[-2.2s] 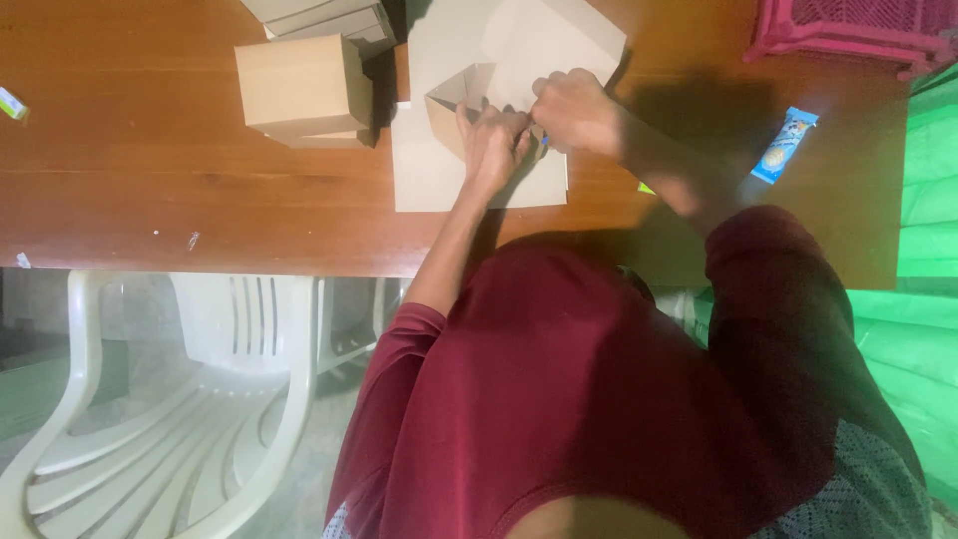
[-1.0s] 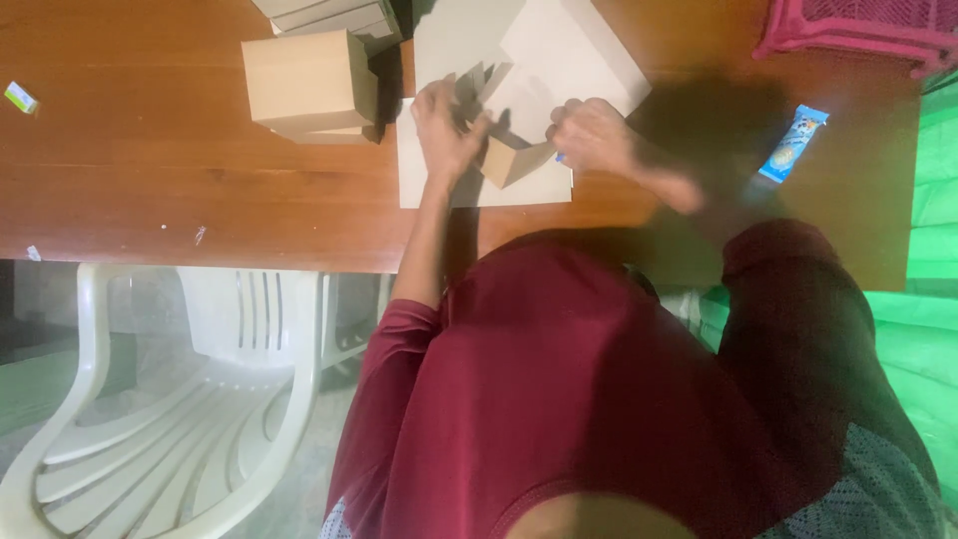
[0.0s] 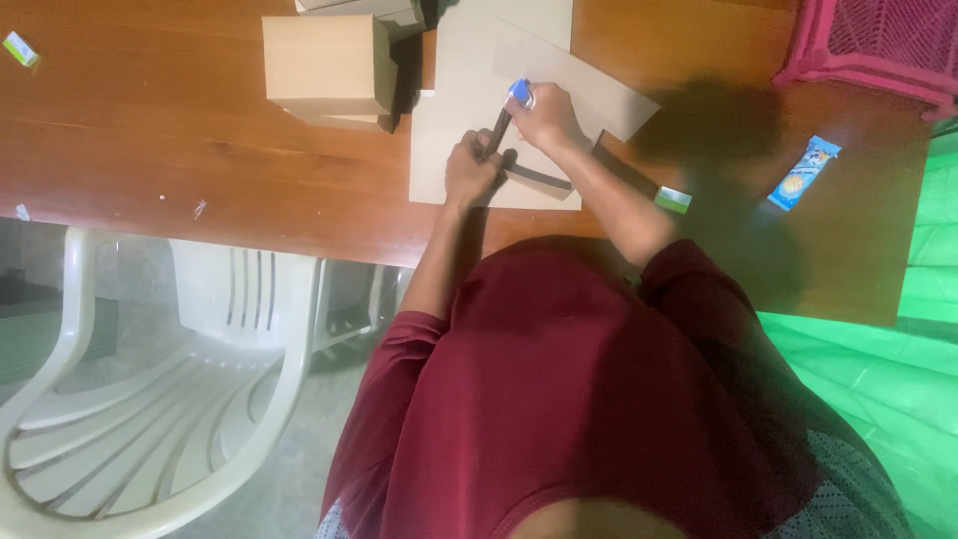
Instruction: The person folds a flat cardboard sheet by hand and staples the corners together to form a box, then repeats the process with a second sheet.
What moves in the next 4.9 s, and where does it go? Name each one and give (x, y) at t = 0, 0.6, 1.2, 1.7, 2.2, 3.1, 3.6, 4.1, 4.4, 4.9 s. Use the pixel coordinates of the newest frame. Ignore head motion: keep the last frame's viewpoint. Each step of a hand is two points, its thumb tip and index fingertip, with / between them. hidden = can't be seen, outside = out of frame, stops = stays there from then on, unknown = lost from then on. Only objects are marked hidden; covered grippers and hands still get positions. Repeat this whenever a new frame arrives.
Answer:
brown cardboard box with hinged lid: (557, 123) (574, 113) (564, 109) (561, 110) (554, 117) (554, 115) (561, 110) (542, 119) (485, 104) (502, 134)
small blue metal stapler: (522, 94) (557, 85) (570, 82) (568, 87) (564, 96) (567, 104) (569, 101) (557, 88) (600, 93) (579, 154)
left hand: (497, 155)/(490, 149) (538, 205)/(504, 87) (560, 168)/(520, 77) (554, 166)/(523, 77) (540, 169)/(515, 78) (559, 167)/(534, 75) (556, 162)/(537, 75) (537, 170)/(496, 90) (491, 188)/(457, 136) (488, 218)/(462, 155)
right hand: (506, 101)/(516, 115) (546, 106)/(545, 111) (551, 95)/(554, 94) (547, 98)/(548, 103) (559, 109)/(554, 116) (546, 117)/(545, 88) (542, 108)/(547, 80) (540, 97)/(550, 81) (577, 95)/(595, 95) (575, 125)/(591, 129)

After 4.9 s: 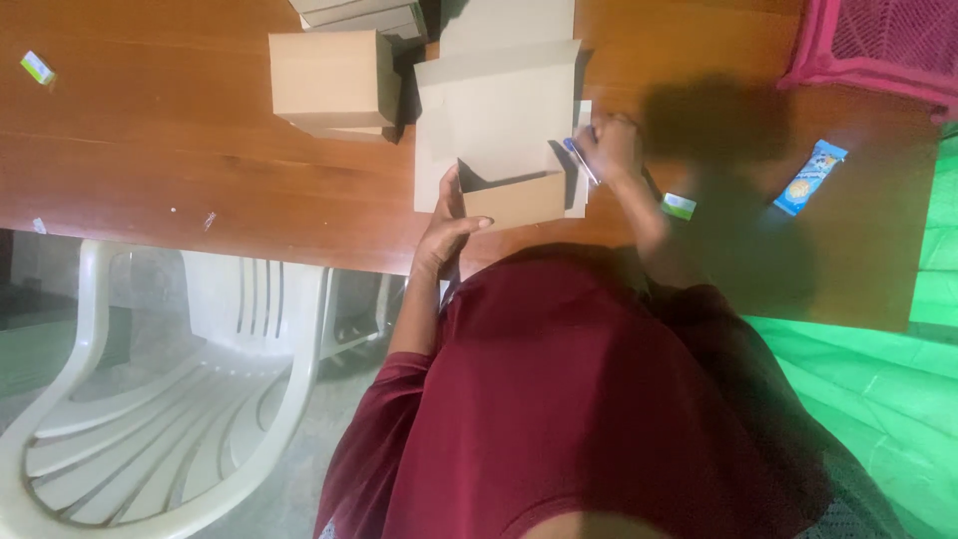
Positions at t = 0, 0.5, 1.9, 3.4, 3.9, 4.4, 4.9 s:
brown cardboard box with hinged lid: (501, 142) (521, 147) (534, 163) (546, 190) (509, 158) (530, 156) (542, 143)
small blue metal stapler: (581, 159) hidden hidden hidden (604, 165) stops
left hand: (488, 226)/(463, 163) (409, 156)/(467, 135) (467, 117)/(466, 107) (549, 146)/(523, 137) (449, 93)/(459, 102) (494, 116)/(481, 86) (538, 143)/(517, 111)
right hand: (576, 131)/(592, 134) (578, 110)/(587, 91) (559, 134)/(561, 121) (539, 107)/(536, 108) (631, 68)/(618, 43) (602, 119)/(590, 104) (601, 119)/(593, 114)

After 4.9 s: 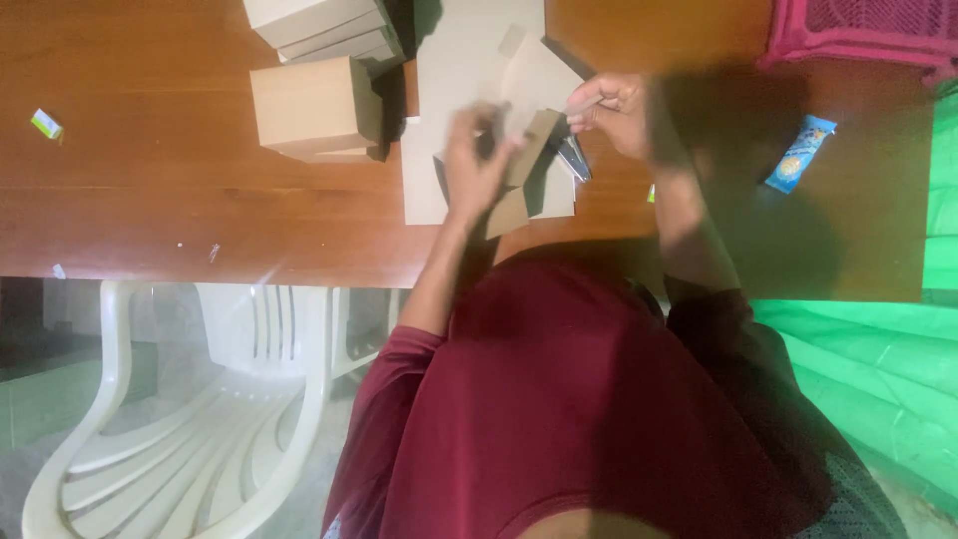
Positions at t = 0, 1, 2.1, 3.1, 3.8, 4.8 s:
brown cardboard box with hinged lid: (521, 138) (495, 114) (499, 150) (500, 150) (470, 139) (447, 158)
small blue metal stapler: (573, 157) (573, 157) (573, 157) (573, 157) (573, 124) (544, 162)
left hand: (517, 138)/(494, 109) (528, 134)/(526, 129) (523, 144)/(524, 139) (526, 151)/(523, 155) (483, 137)/(482, 143) (507, 178)/(510, 177)
right hand: (577, 109)/(569, 105) (579, 96)/(570, 100) (569, 118)/(549, 104) (554, 135)/(548, 136) (561, 139)/(581, 107) (541, 185)/(536, 143)

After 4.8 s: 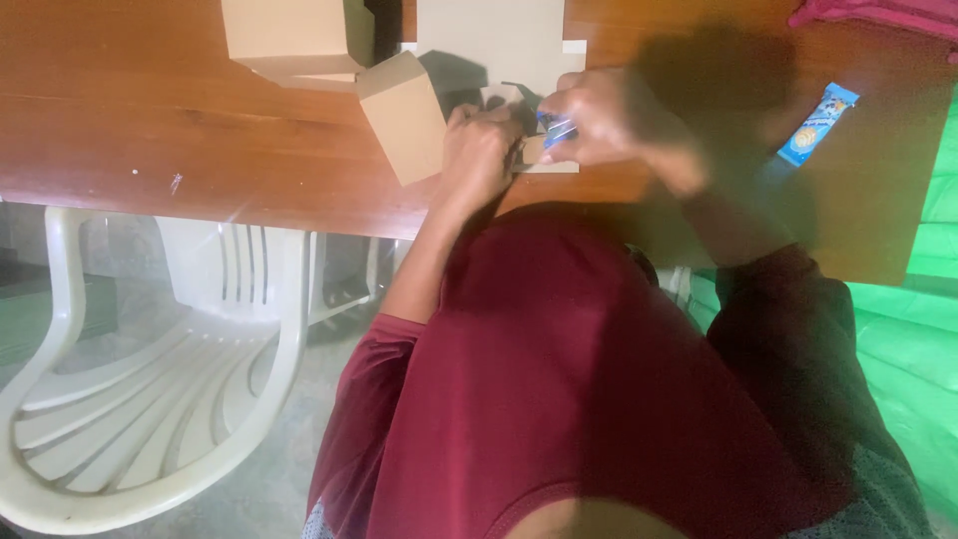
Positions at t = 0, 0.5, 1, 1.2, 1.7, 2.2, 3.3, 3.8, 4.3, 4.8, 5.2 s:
brown cardboard box with hinged lid: (449, 120) (447, 119) (449, 99) (451, 97) (452, 109) (510, 118) (542, 167) (573, 169) (581, 174) stops
small blue metal stapler: (555, 130) (541, 158) (545, 156) (544, 156) (548, 133) (629, 64) (581, 109) (594, 105) (602, 126) (601, 122) (591, 108)
left hand: (513, 146)/(517, 145) (524, 162)/(522, 146) (530, 171)/(526, 152) (527, 163)/(526, 148) (509, 145)/(514, 137) (435, 116)/(444, 89) (521, 104)/(527, 82) (547, 107)/(559, 90) (565, 110)/(575, 95) (569, 104)/(578, 91) (549, 89)/(563, 87)
right hand: (549, 155)/(546, 109) (540, 179)/(558, 143) (543, 179)/(568, 149) (545, 176)/(575, 150) (544, 160)/(540, 130) (604, 76)/(580, 56) (537, 122)/(544, 114) (596, 120)/(580, 108) (571, 153)/(584, 127) (564, 137)/(585, 129) (558, 122)/(568, 117)

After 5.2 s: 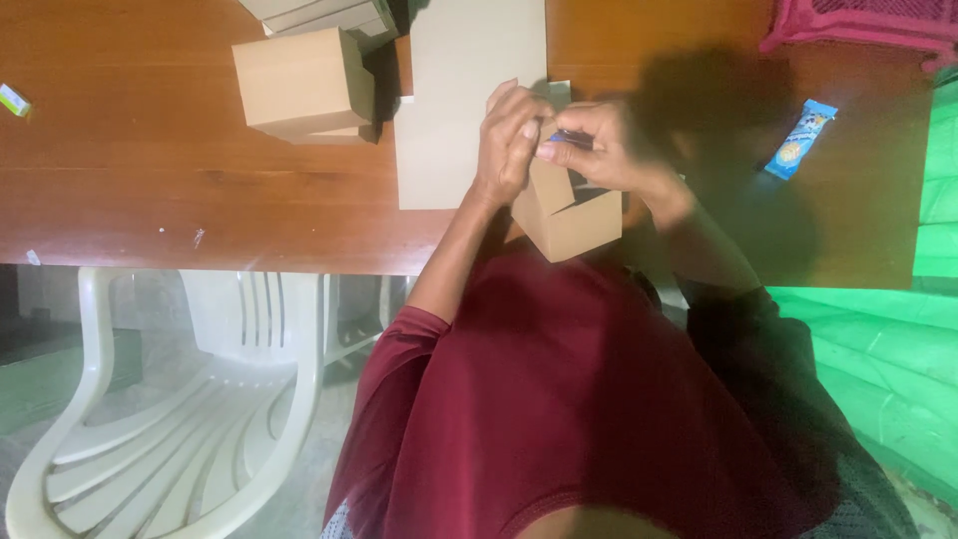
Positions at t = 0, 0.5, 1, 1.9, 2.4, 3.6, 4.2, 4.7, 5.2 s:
brown cardboard box with hinged lid: (566, 195) (503, 183) (488, 183) (502, 175) (501, 197) (494, 149) (492, 139) (494, 146) (511, 153)
small blue metal stapler: (569, 139) (562, 107) hidden hidden (579, 138) stops
left hand: (529, 124)/(544, 121) (411, 100)/(442, 111) (365, 94)/(403, 104) (460, 153)/(457, 122) (457, 185)/(455, 148) (444, 132)/(446, 112) (442, 126)/(443, 113) (444, 120)/(444, 103) (490, 122)/(480, 102)
right hand: (541, 152)/(551, 147) (553, 114)/(564, 117) (546, 113)/(550, 101) (551, 150)/(545, 131) (557, 184)/(541, 142) (537, 177)/(542, 123) (538, 158)/(555, 117) (525, 189)/(535, 127) (529, 183)/(557, 106)

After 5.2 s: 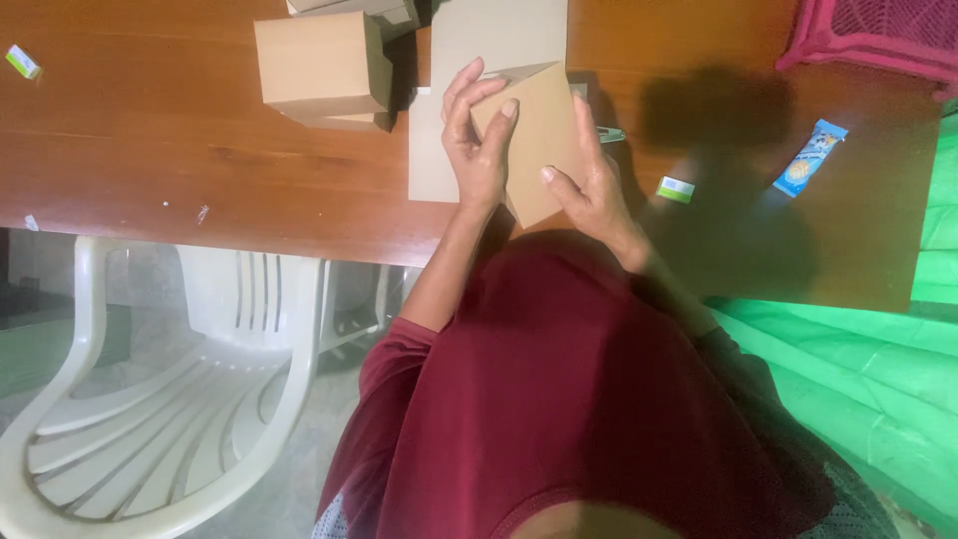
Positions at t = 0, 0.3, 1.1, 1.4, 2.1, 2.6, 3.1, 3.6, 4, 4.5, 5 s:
brown cardboard box with hinged lid: (530, 141) (532, 142) (526, 145) (518, 140) (500, 147) (433, 90) (358, 24) (326, 52) stops
left hand: (510, 108)/(502, 87) (497, 98)/(497, 82) (501, 98)/(499, 81) (488, 95)/(487, 80) (479, 101)/(481, 85) (367, 98)/(378, 62) (383, 90)/(384, 85) (373, 110)/(377, 133) (379, 112)/(368, 115) (540, 211)/(543, 163) (535, 214)/(542, 171)
right hand: (546, 172)/(580, 94) (531, 185)/(572, 98) (513, 203)/(559, 105) (512, 192)/(548, 99) (502, 169)/(522, 78) (525, 117)/(486, 112) (432, 48)/(436, 12) (481, 114)/(478, 89) (574, 149)/(583, 111) (609, 138)/(624, 116) (556, 211)/(555, 169)

